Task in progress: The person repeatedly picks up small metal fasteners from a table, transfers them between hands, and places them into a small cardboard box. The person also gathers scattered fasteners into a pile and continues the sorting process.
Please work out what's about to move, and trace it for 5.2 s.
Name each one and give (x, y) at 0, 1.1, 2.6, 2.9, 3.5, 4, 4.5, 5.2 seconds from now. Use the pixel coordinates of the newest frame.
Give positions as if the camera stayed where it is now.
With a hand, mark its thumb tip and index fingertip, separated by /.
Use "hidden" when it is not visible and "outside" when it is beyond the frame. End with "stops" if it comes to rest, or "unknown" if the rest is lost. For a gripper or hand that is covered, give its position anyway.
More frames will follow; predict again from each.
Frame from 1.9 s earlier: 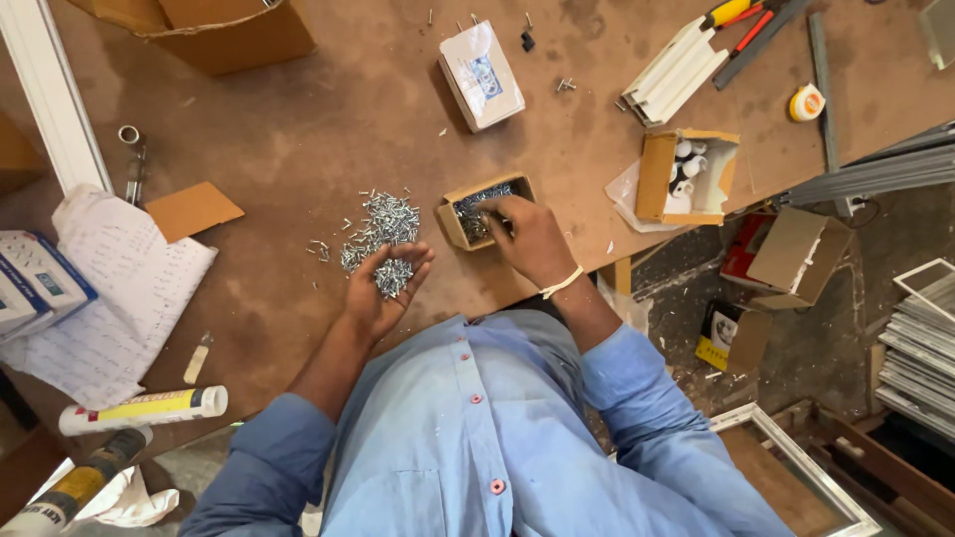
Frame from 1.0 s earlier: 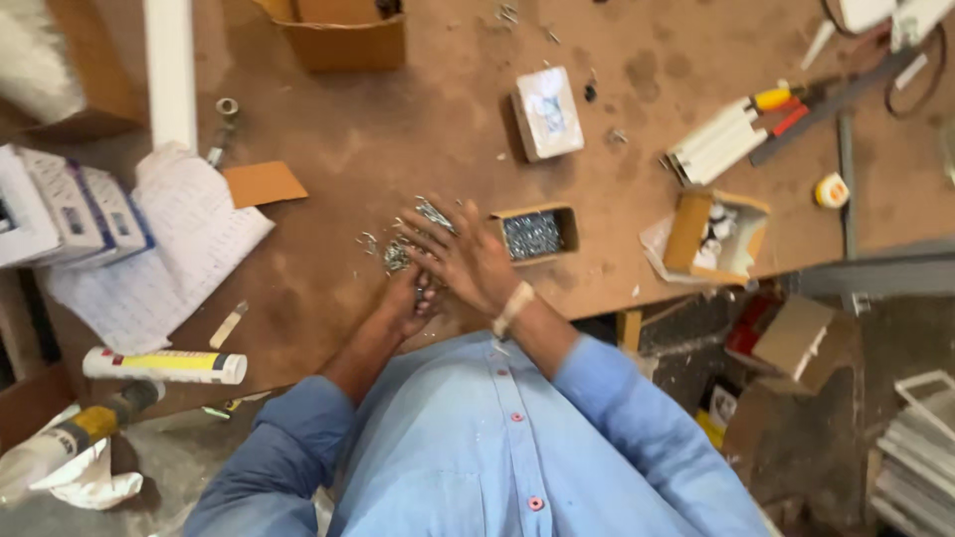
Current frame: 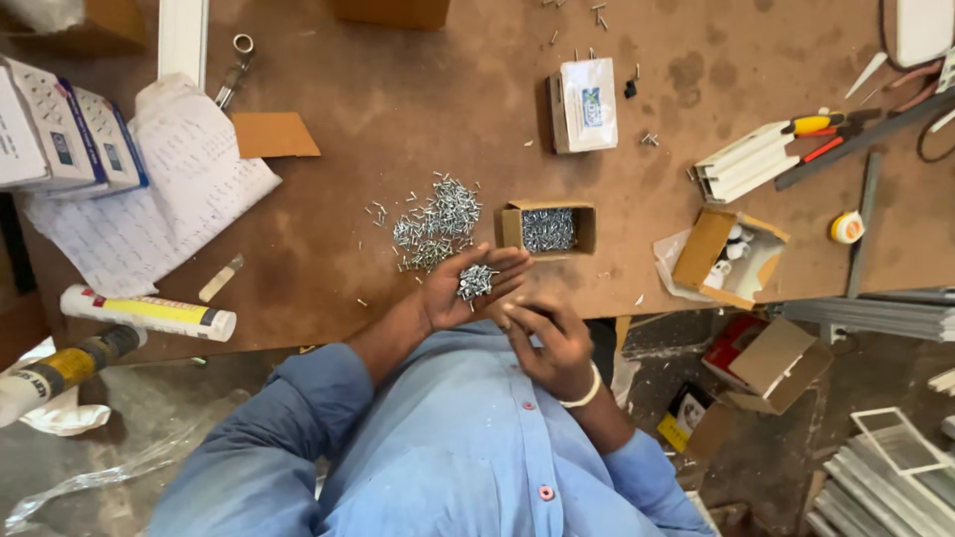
handful of small silver screws: (476, 282) (468, 286) (466, 276) (473, 281) (452, 278) (455, 281) (509, 264) (488, 252)
left hand: (483, 245)/(517, 255) (475, 256)/(503, 262) (471, 238)/(510, 246) (482, 250)/(516, 257) (460, 239)/(489, 247) (461, 244)/(491, 251) (509, 232)/(543, 240) (490, 211)/(493, 227)
right hand: (510, 316)/(510, 305) (545, 268)/(547, 253) (470, 289)/(473, 271) (486, 283)/(492, 269) (553, 247)/(559, 238) (580, 238)/(574, 227) (563, 242)/(534, 231) (557, 227)/(550, 213)

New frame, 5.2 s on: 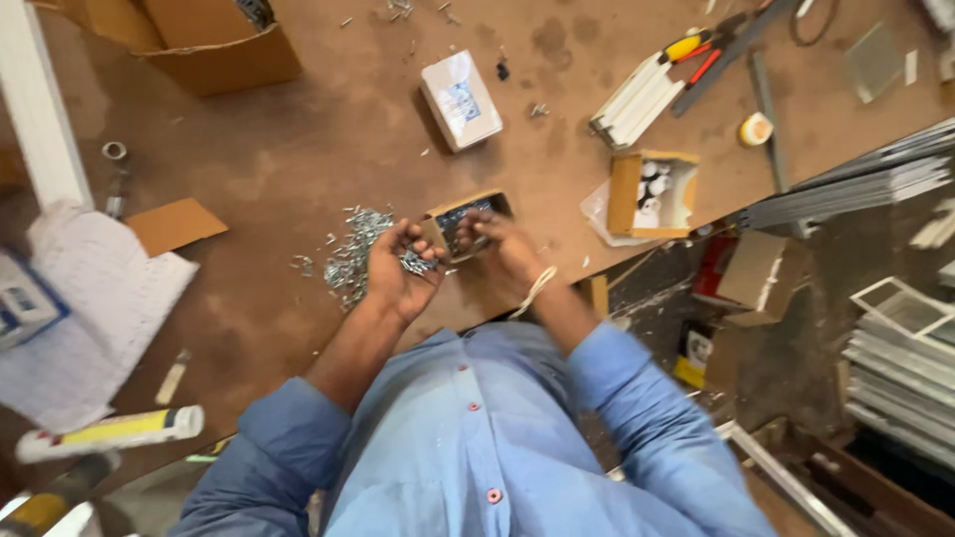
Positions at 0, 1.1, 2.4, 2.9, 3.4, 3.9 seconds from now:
handful of small silver screws: (415, 260) (318, 304) (365, 288) (374, 285) (395, 281) (403, 275)
left hand: (404, 221)/(410, 235) (308, 269)/(313, 287) (362, 248)/(383, 247) (363, 246)/(407, 246) (396, 246)/(421, 254) (405, 236)/(445, 244)
right hand: (470, 215)/(460, 204) (438, 298)/(434, 289) (368, 293)/(350, 284) (378, 307)/(360, 273) (398, 296)/(390, 275) (465, 256)/(462, 240)

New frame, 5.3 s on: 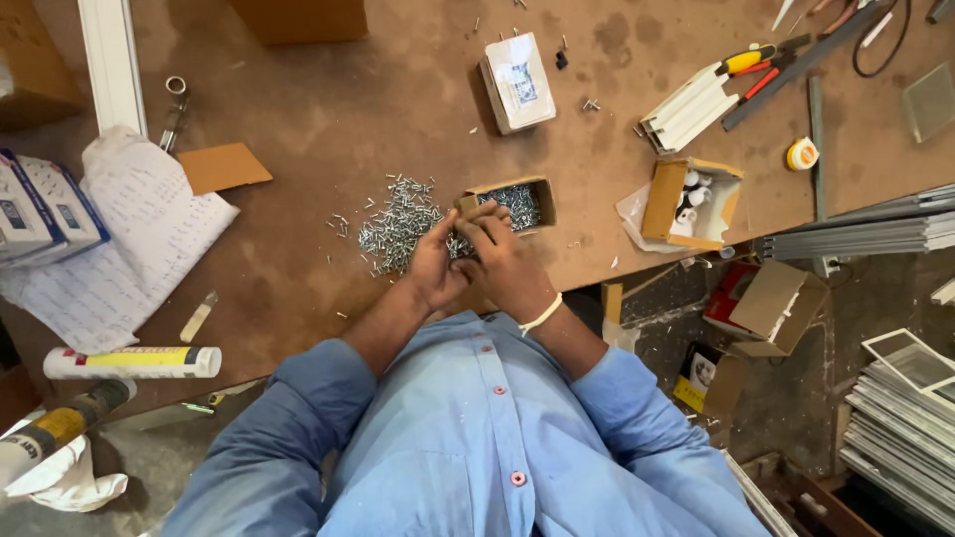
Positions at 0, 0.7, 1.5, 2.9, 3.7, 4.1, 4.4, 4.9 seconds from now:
handful of small silver screws: (457, 246) (441, 248) (449, 249) (449, 284) (430, 284) (429, 281) (429, 280) (438, 269)
left hand: (454, 206)/(496, 203) (440, 216)/(472, 221) (447, 211)/(488, 208) (465, 252)/(487, 264) (437, 257)/(459, 270) (437, 254)/(458, 268) (437, 254)/(458, 268) (444, 240)/(474, 250)
right hand: (459, 268)/(458, 226) (519, 216)/(527, 202) (460, 265)/(470, 228) (469, 290)/(466, 275) (555, 210)/(555, 196) (560, 202)/(559, 191) (559, 200)/(561, 188) (559, 202)/(565, 195)

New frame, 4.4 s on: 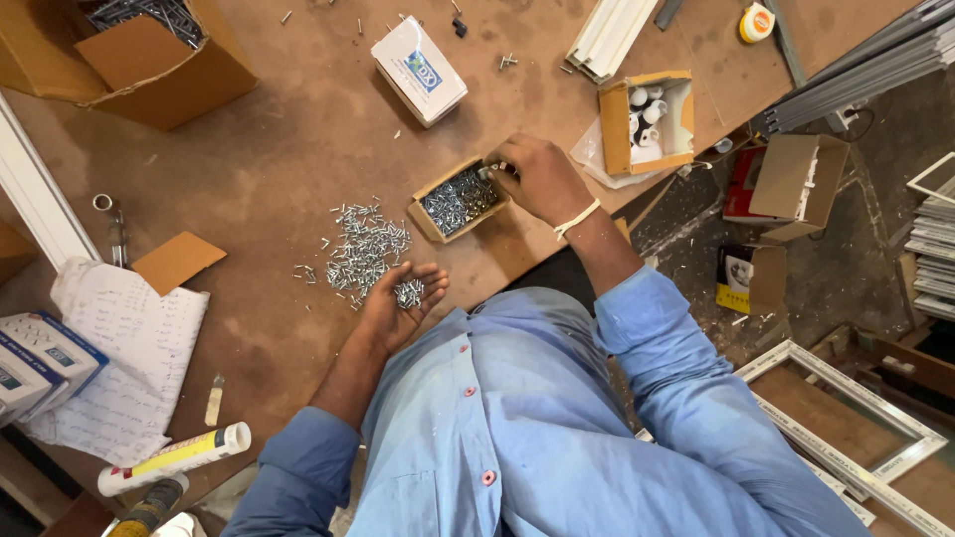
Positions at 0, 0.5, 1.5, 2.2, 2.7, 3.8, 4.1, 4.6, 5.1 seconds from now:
handful of small silver screws: (407, 292) (408, 282) hidden (498, 207) (473, 200) hidden hidden hidden hidden
loose pile of small silver screws: (364, 249) (364, 249) (364, 249) (364, 249) (364, 249) (358, 231) (342, 246) (325, 254) (360, 273)
left hand: (406, 265)/(431, 271) (403, 253)/(436, 250) (497, 308)/(500, 260) (390, 299)/(357, 249) (383, 303)/(354, 255) (393, 259)/(339, 215) (329, 266)/(271, 253) (318, 244)/(279, 237) (313, 199)/(317, 189)
right hand: (495, 176)/(492, 163) (493, 180)/(497, 169) (456, 246)/(410, 255) (496, 180)/(470, 176) (476, 172)/(459, 173) (386, 298)/(377, 232) (354, 290)/(331, 230) (340, 278)/(332, 266) (314, 205)/(337, 236)

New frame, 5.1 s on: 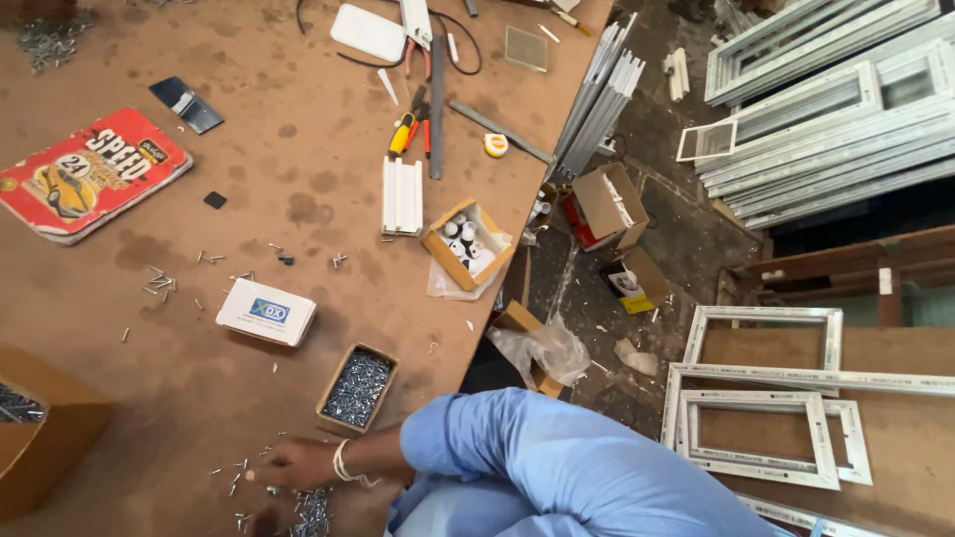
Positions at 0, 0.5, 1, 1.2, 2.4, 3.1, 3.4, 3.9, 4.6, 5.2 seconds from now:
larger handful of small silver screws: hidden hidden hidden hidden (355, 505) (366, 495) (376, 473) (393, 476) (397, 478) (397, 489)
left hand: (228, 478)/(228, 464) (247, 436)/(271, 405) (308, 460)/(342, 434) (355, 457)/(386, 424) (319, 484)/(338, 437) (325, 473)/(351, 426) (326, 457)/(363, 411) (351, 453)/(378, 422) (355, 451)/(401, 413) (358, 459)/(391, 414)
right hand: (231, 485)/(268, 498) (253, 496)/(261, 505) outside/(330, 530) outside/(347, 528) (412, 402)/(394, 371) (407, 446)/(385, 409) (371, 460)/(352, 447) (379, 475)/(366, 472) (449, 454)/(430, 440) (413, 528)/(374, 485)

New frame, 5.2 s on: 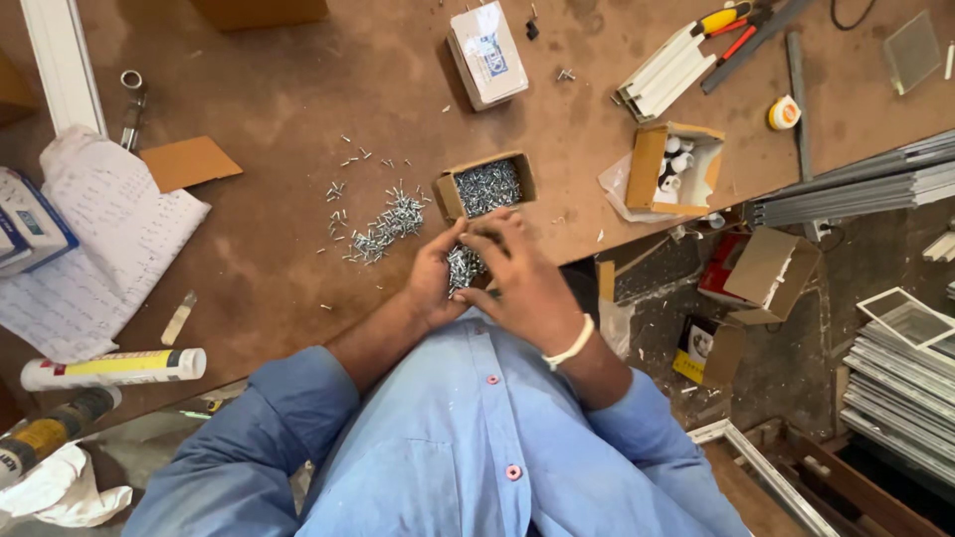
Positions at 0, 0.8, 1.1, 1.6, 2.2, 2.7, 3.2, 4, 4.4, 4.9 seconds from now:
larger handful of small silver screws: (463, 265) (453, 285) (456, 278) hidden hidden (461, 282) (494, 300) (480, 290) stops
left hand: (460, 214)/(509, 211) (469, 251)/(504, 254) (470, 236)/(511, 239) (470, 242)/(506, 236) (460, 247)/(492, 248) (477, 260)/(499, 276) (492, 268)/(511, 287) (495, 260)/(511, 285) stops
right hand: (459, 296)/(467, 237) (467, 298)/(473, 267) (461, 294)/(463, 253) (463, 284)/(453, 268) (465, 283)/(453, 267) (476, 299)/(474, 277) (512, 264)/(506, 293) (458, 154)/(465, 166) (472, 198)/(460, 188) (473, 193)/(462, 182)

